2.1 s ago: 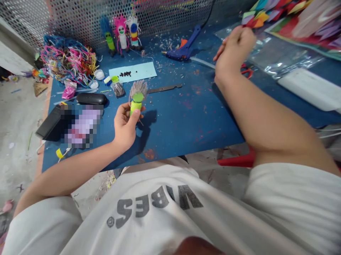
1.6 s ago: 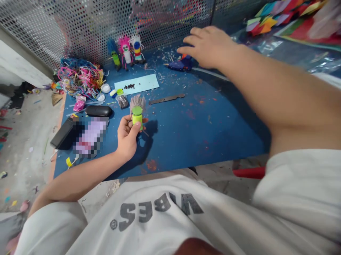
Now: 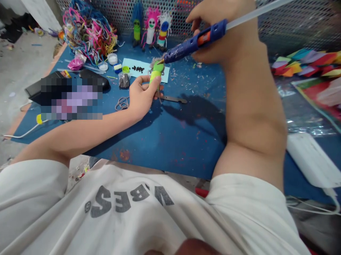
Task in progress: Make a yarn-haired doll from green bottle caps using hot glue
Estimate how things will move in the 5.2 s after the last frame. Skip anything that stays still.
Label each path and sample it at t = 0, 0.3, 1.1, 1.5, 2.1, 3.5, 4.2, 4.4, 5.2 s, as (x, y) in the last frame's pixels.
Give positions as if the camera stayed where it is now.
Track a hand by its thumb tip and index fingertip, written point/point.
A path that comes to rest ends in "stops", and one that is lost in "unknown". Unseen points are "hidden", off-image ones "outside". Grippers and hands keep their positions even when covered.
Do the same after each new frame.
green doll with gray yarn hair: (157, 72) (157, 72) (158, 73) (158, 73) (156, 73) (155, 82) (155, 82) (153, 80) (161, 84)
blue hot glue gun: (197, 42) (197, 43) (198, 43) (199, 43) (196, 46) hidden (190, 51) stops
left hand: (162, 72)/(152, 79) (162, 72)/(152, 79) (162, 72)/(153, 77) (163, 73)/(155, 80) (161, 74)/(152, 78) (158, 84)/(152, 88) (158, 85)/(152, 87) (156, 84)/(155, 86) (169, 89)/(160, 89)
right hand: (195, 51)/(182, 28) (197, 52)/(181, 29) (199, 52)/(184, 30) (198, 50)/(185, 30) (187, 47)/(185, 29) (167, 63)/(162, 59) (156, 72)/(150, 73) (155, 65)/(151, 66) (172, 82)/(165, 86)

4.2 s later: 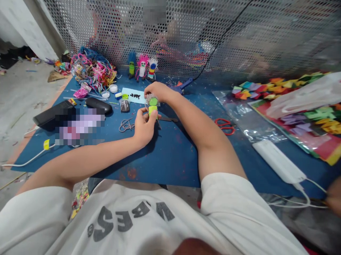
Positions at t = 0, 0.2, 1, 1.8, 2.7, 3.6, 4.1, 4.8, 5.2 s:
green doll with gray yarn hair: (153, 107) (152, 106) (159, 108) (163, 112) (165, 112) (164, 103) (174, 71) (187, 27) (183, 41)
left hand: (156, 109)/(151, 111) (155, 109)/(153, 110) (166, 112)/(158, 113) (171, 117)/(160, 115) (171, 119)/(162, 116) (162, 107)/(159, 107) (178, 138)/(200, 157) (180, 139)/(196, 169) (182, 150)/(190, 157)
right hand: (150, 97)/(146, 98) (149, 93)/(146, 93) (168, 108)/(161, 110) (172, 110)/(167, 109) (174, 111)/(169, 111) (159, 118)/(158, 113) unknown

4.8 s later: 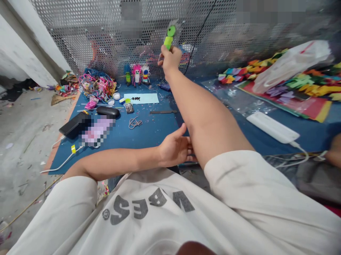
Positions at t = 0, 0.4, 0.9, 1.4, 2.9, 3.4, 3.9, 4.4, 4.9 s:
green doll with gray yarn hair: (169, 38) (168, 49) (154, 79) (145, 92) (148, 94) stops
blue hot glue gun: (166, 86) (166, 86) (166, 86) (168, 86) (170, 84) stops
left hand: (184, 123)/(203, 143) (188, 130)/(195, 134) (151, 89)/(149, 90) (143, 92)/(149, 94) (149, 94)/(150, 98) (150, 95)/(151, 99) (150, 95)/(151, 98) (152, 94)/(151, 98) (151, 94)/(147, 100)
right hand: (165, 46)/(164, 51) (164, 50)/(163, 60) (154, 86)/(153, 90) (163, 85)/(163, 83) (168, 84)/(164, 79) (170, 86)/(164, 78) (170, 84)/(164, 78) (170, 85)/(163, 78) (163, 81)/(161, 77)

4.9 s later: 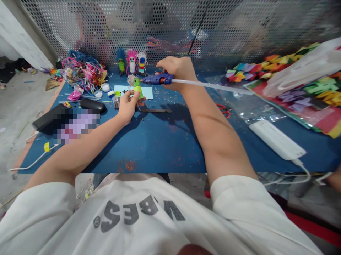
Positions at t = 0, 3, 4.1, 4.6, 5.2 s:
green doll with gray yarn hair: (137, 88) (35, 130) (130, 128) (133, 130) (134, 131)
blue hot glue gun: (159, 79) (174, 84) stops
left hand: (140, 90)/(137, 95) (54, 136)/(60, 128) (129, 132)/(130, 136) (133, 135)/(131, 139) (134, 137)/(132, 138)
right hand: (157, 74)/(156, 69) (135, 93)/(136, 93) (146, 121)/(146, 119) (139, 128)/(139, 126) (139, 129)/(139, 128)

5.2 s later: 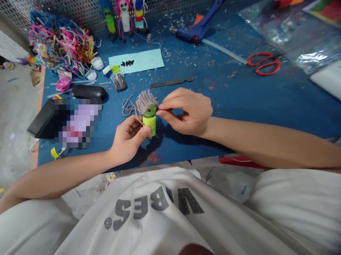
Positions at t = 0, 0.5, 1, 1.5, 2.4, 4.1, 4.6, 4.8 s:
green doll with gray yarn hair: (149, 118) (150, 119) (150, 119) (138, 110) (137, 110) (139, 109) stops
left hand: (153, 126)/(148, 127) (153, 127)/(148, 126) (154, 126)/(148, 128) (139, 122)/(138, 120) (138, 120)/(137, 120) (139, 119)/(138, 122) stops
right hand: (157, 114)/(158, 113) (159, 112)/(158, 109) (154, 113)/(155, 100) (152, 115)/(143, 94) (158, 107)/(144, 104) (163, 129)/(150, 112) (185, 131)/(172, 111) (187, 147)/(171, 122)

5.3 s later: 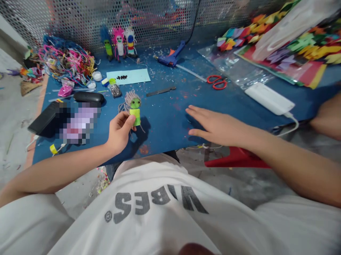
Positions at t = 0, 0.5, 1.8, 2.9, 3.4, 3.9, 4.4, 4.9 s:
green doll with gray yarn hair: (135, 110) (137, 111) (142, 114) (146, 111) stops
small plastic bag of black material: (115, 90) (115, 90) (115, 92) (138, 125) (139, 126) (138, 130) (135, 132) (144, 142)
left hand: (136, 115)/(134, 121) (139, 117)/(138, 122) (116, 83)/(110, 83) (134, 133)/(134, 121) (141, 133)/(141, 122) (144, 131)/(136, 130) (138, 137)/(140, 133) (146, 148)/(140, 146)
right hand: (187, 134)/(182, 115) (215, 156)/(206, 148) (147, 124)/(144, 115) (149, 124)/(147, 125) (145, 130)/(140, 124) (143, 135)/(139, 130) (144, 133)/(136, 129) (154, 140)/(152, 141)

